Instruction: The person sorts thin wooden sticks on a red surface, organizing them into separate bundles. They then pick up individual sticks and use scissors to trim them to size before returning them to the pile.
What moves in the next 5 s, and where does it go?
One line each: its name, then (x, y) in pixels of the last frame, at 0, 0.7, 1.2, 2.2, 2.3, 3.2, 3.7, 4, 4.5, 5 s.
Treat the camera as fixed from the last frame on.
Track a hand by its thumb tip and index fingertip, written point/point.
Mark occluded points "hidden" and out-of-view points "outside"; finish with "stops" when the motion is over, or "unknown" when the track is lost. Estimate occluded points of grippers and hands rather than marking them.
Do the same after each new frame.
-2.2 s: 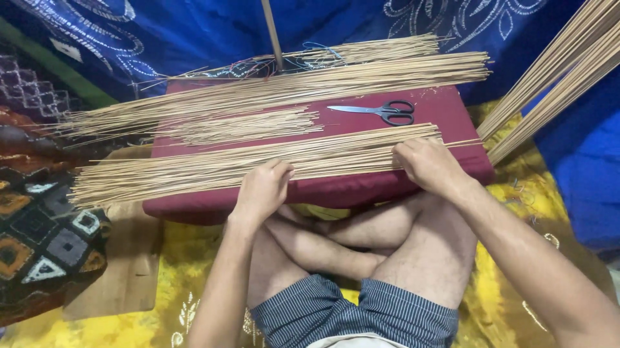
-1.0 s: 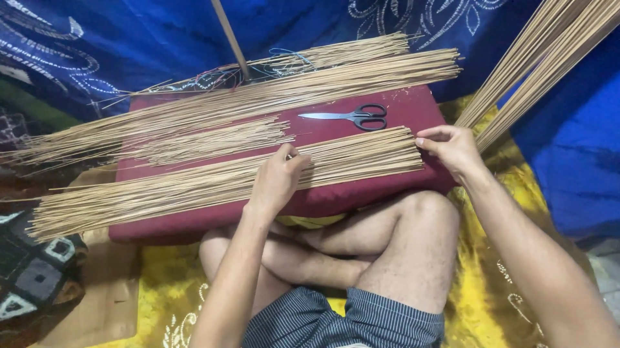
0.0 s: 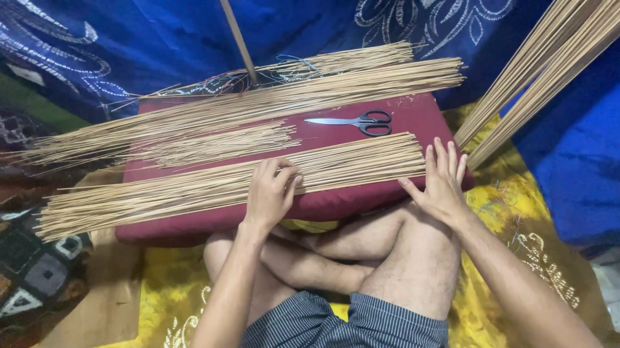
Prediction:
left hand: (301, 176)/(299, 173) (271, 174)/(272, 172) (270, 176)/(272, 173) (278, 182)/(270, 166) (279, 184)/(270, 168) (276, 183)/(275, 169) (279, 187)/(275, 173) (282, 187)/(275, 173) stops
right hand: (399, 180)/(428, 150) (445, 166)/(446, 144) (436, 168)/(437, 147) (407, 174)/(421, 133) (409, 176)/(424, 134) (425, 154)/(424, 149) (420, 152)/(421, 151) (417, 153)/(419, 152) (422, 146)/(421, 145) (414, 139)/(413, 136)

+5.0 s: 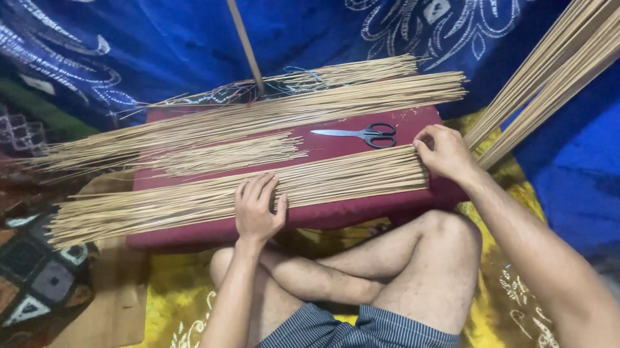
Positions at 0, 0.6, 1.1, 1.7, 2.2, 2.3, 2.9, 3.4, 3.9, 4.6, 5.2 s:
long thin wooden stick: hidden hidden (262, 132) (262, 132) (263, 132) (264, 132) (298, 167) (270, 184) (222, 198) (218, 187) (226, 179)
left hand: (286, 195)/(278, 178) (230, 145)/(233, 141) (228, 148)/(230, 147) (234, 147)/(230, 147) (239, 151)/(233, 145) (242, 151)/(235, 143) (295, 180)/(293, 163) (257, 190)/(266, 186) (320, 194)/(319, 188) (306, 175)/(305, 175) (315, 173)/(312, 172)
right hand: (418, 147)/(417, 144) (326, 135)/(327, 133) (298, 124)/(299, 121) (292, 121)/(298, 124) (299, 118)/(301, 119) (304, 118)/(304, 119) (316, 171)/(318, 173) (378, 172)/(374, 168) (340, 192)/(337, 189) (403, 162)/(403, 158) (425, 164)/(421, 158)

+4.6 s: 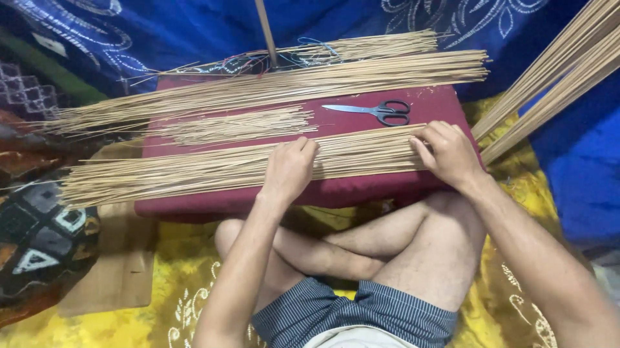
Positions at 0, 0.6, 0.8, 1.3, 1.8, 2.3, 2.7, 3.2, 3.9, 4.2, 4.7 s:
long thin wooden stick: (228, 158) (236, 150) (235, 151) (232, 150) (222, 152) (225, 176) (241, 201) (245, 204) (242, 200) (239, 196) (247, 198)
left hand: (315, 150)/(314, 150) (325, 149)/(322, 148) (321, 156)/(319, 150) (319, 158)/(318, 157) (317, 155)/(315, 150) (328, 174)/(327, 170) (341, 186)/(338, 187) (344, 186)/(337, 193) (341, 182)/(337, 189) (336, 182)/(332, 195) (351, 185)/(349, 193)
right hand: (414, 142)/(415, 137) (437, 145)/(433, 139) (436, 143)/(435, 137) (437, 144)/(434, 139) (438, 147)/(434, 139) (453, 146)/(455, 135) (462, 158)/(463, 144) (460, 158)/(464, 142) (462, 160)/(462, 152) (463, 161)/(460, 153) (395, 177)/(391, 162)

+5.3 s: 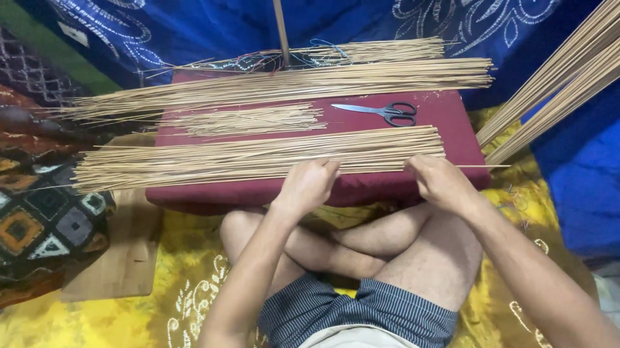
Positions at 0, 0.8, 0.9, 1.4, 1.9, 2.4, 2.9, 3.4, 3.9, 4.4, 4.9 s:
black-handled scissors: (384, 112) (384, 112) (384, 112) (384, 112) (384, 112) (384, 112) (384, 112) (384, 112) (386, 109) (388, 110) (357, 137)
long thin wooden stick: (271, 172) (309, 163) (308, 163) (343, 166) (345, 169) (339, 169) (339, 156) (345, 159) (345, 159) (348, 162) (358, 167)
left hand: (331, 173)/(333, 172) (308, 171)/(310, 169) (300, 168)/(305, 167) (327, 171)/(327, 169) (323, 170)/(327, 172) (312, 166)/(314, 169) (295, 145)/(296, 133) (317, 139)/(322, 123) (319, 143)/(330, 136) (329, 147)/(340, 140) (331, 148)/(342, 144)
right hand: (417, 171)/(410, 173) (409, 175)/(404, 173) (411, 176)/(408, 174) (379, 181)/(376, 177) (360, 184)/(357, 179) (367, 180)/(359, 178) (380, 173)/(369, 175) (375, 173)/(367, 177) (405, 114)/(407, 111) (404, 127)/(410, 116) (372, 150)/(391, 139)

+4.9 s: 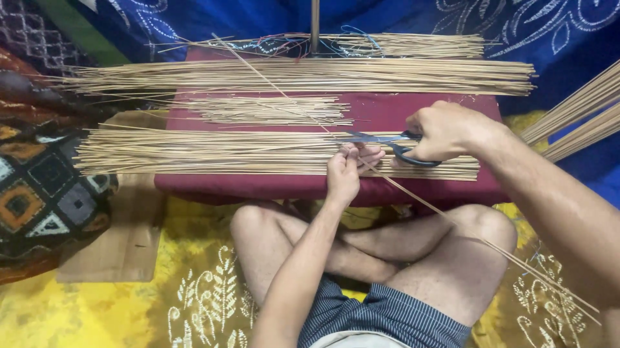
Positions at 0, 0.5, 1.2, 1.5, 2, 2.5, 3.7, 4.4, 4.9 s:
black-handled scissors: (387, 143) (376, 145) (379, 148) (380, 149) (397, 115) (414, 111) (418, 109) stops
long thin wooden stick: (378, 172) (374, 171) (377, 174) (382, 179) (457, 225) (452, 220) (449, 177) (386, 167) (317, 160)
left hand: (351, 149)/(364, 145) (353, 150)/(364, 147) (354, 151)/(366, 152) (355, 152)/(369, 151) (355, 153)/(369, 147) (349, 150)/(362, 144) (341, 181)/(348, 176) (328, 182)/(329, 174) (306, 167)/(310, 166)
right hand: (401, 158)/(421, 147) (393, 157)/(408, 143) (396, 158)/(409, 141) (397, 159)/(408, 142) (407, 131)/(417, 118) (427, 115)/(432, 107) (370, 181)/(367, 182) (394, 173)/(389, 174) (440, 169)/(435, 165)

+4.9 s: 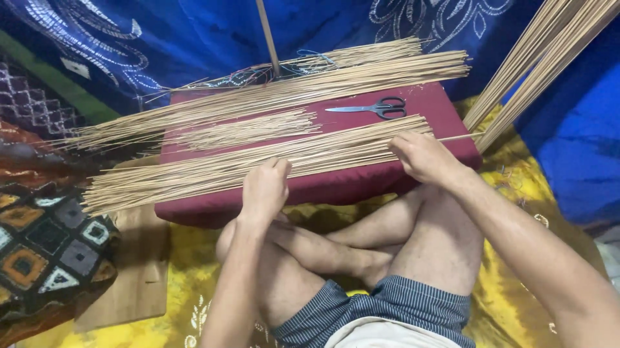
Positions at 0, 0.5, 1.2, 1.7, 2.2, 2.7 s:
long thin wooden stick: (291, 165) (251, 165) (256, 158) (265, 151) (262, 154) (260, 155)
left hand: (282, 172)/(286, 172) (308, 155)/(312, 155) (315, 146)/(317, 145) stops
right hand: (399, 152)/(395, 150) (398, 141)/(391, 140) (425, 130)/(425, 122) (425, 129)/(422, 123) (428, 130)/(428, 122) (432, 130)/(430, 123)

